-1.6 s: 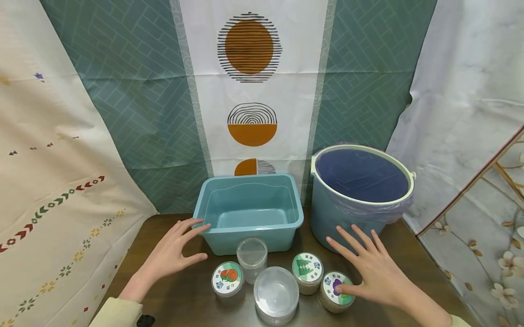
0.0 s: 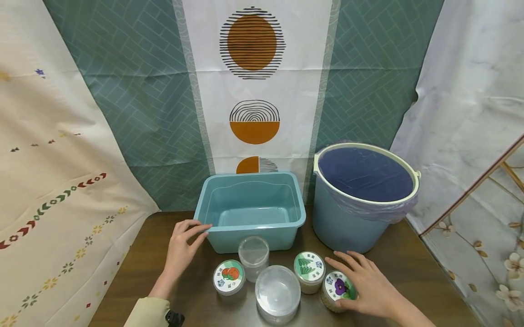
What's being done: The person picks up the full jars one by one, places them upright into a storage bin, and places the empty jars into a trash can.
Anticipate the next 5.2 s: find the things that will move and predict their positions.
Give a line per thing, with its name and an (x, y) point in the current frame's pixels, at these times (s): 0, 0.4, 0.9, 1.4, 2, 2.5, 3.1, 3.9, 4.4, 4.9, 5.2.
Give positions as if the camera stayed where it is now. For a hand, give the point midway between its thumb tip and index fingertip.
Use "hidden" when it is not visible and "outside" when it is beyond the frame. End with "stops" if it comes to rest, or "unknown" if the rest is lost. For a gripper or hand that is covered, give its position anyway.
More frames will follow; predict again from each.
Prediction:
filled jar with purple picture on lid: (338, 292) (338, 292) (338, 293) (338, 292) (338, 291) (342, 282) (317, 240) (279, 201) (261, 192) (246, 186) (248, 187)
right hand: (327, 281) (329, 288) (330, 292) (331, 292) (333, 292) (338, 281) (314, 241) (275, 204) (256, 193) (241, 187) (242, 188)

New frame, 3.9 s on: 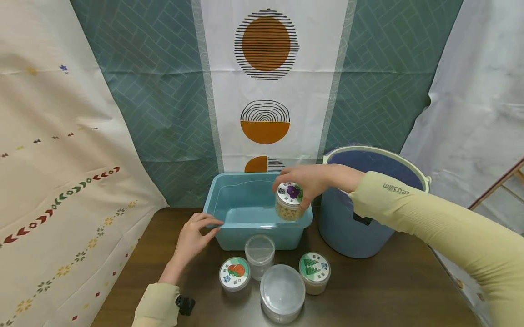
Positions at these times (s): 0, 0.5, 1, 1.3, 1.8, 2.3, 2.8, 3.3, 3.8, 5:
filled jar with purple picture on lid: (289, 200) (271, 190) (255, 184) (257, 186) (257, 187) (263, 213) stops
right hand: (284, 203) (265, 192) (249, 185) (250, 187) (251, 187) (252, 183) (254, 183) (259, 191) (279, 221) (300, 263)

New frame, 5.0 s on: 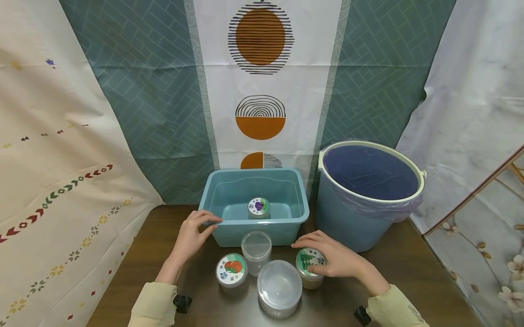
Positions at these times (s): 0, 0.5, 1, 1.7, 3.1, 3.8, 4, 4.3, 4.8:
filled jar with green picture on lid: (311, 268) (311, 270) (310, 270) (309, 271) (313, 253) (294, 198) (286, 188) (279, 179) (279, 175)
right hand: (297, 259) (298, 270) (300, 272) (300, 272) (309, 253) (287, 198) (279, 187) (272, 177) (271, 172)

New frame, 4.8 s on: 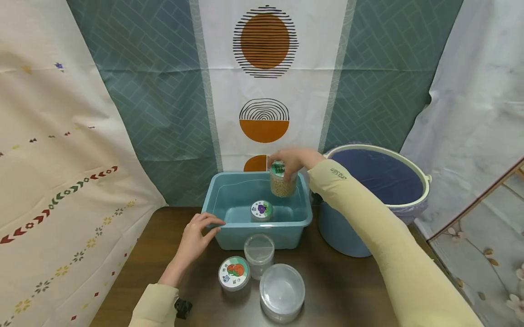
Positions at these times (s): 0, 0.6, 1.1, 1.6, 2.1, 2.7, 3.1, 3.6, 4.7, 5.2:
filled jar with green picture on lid: (282, 178) (283, 184) (286, 185) (286, 188) (281, 209) stops
right hand: (275, 175) (277, 179) (278, 180) (278, 183) (278, 182) (277, 182) (278, 181) (294, 186) (374, 203) (375, 210)

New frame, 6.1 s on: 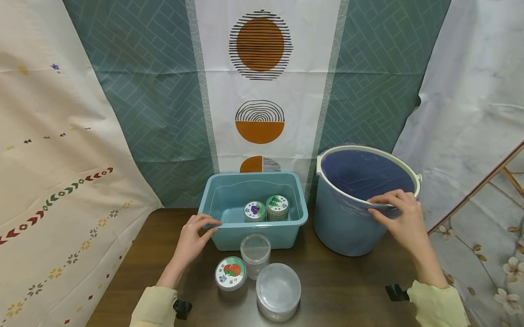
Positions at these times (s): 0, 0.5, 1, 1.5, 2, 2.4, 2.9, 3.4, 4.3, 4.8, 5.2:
empty jar with orange picture on lid: (232, 276) (232, 276) (232, 276) (234, 275) (234, 278) (229, 276) (232, 251) (258, 215) (319, 158) (350, 164) (350, 174)
left hand: (216, 229) (216, 228) (225, 245) (236, 273) (237, 279) (230, 273) (236, 246) (261, 210) (324, 154) (356, 160) (355, 169)

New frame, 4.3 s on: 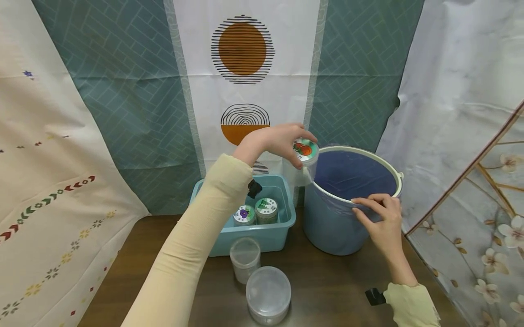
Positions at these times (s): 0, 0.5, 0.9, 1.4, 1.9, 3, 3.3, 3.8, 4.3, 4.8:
empty jar with orange picture on lid: (303, 160) (334, 164) (334, 174) (333, 175) hidden hidden hidden hidden hidden hidden
left hand: (308, 156) (340, 160) (339, 170) (337, 171) (327, 176) (283, 199) (268, 219) (258, 241) (272, 273) (275, 293)

